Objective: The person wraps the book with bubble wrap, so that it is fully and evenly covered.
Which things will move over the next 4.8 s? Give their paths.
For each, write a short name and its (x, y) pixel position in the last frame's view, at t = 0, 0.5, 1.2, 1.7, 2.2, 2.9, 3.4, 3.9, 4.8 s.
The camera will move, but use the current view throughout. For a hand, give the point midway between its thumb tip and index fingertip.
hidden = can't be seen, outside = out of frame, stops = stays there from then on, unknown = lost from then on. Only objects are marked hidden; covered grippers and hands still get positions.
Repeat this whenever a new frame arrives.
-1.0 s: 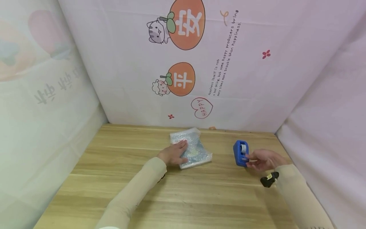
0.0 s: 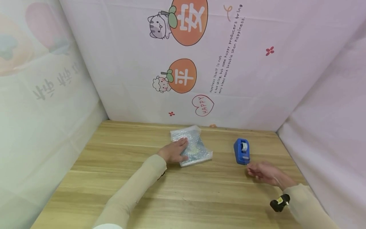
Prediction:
strip of clear tape: (247, 163) (247, 163) (250, 166) (230, 158) (207, 150) (195, 150) (194, 150) (191, 148) (191, 148)
right hand: (250, 169) (251, 167) (254, 169) (234, 158) (211, 151) (200, 150) (200, 151) (198, 150) (198, 150)

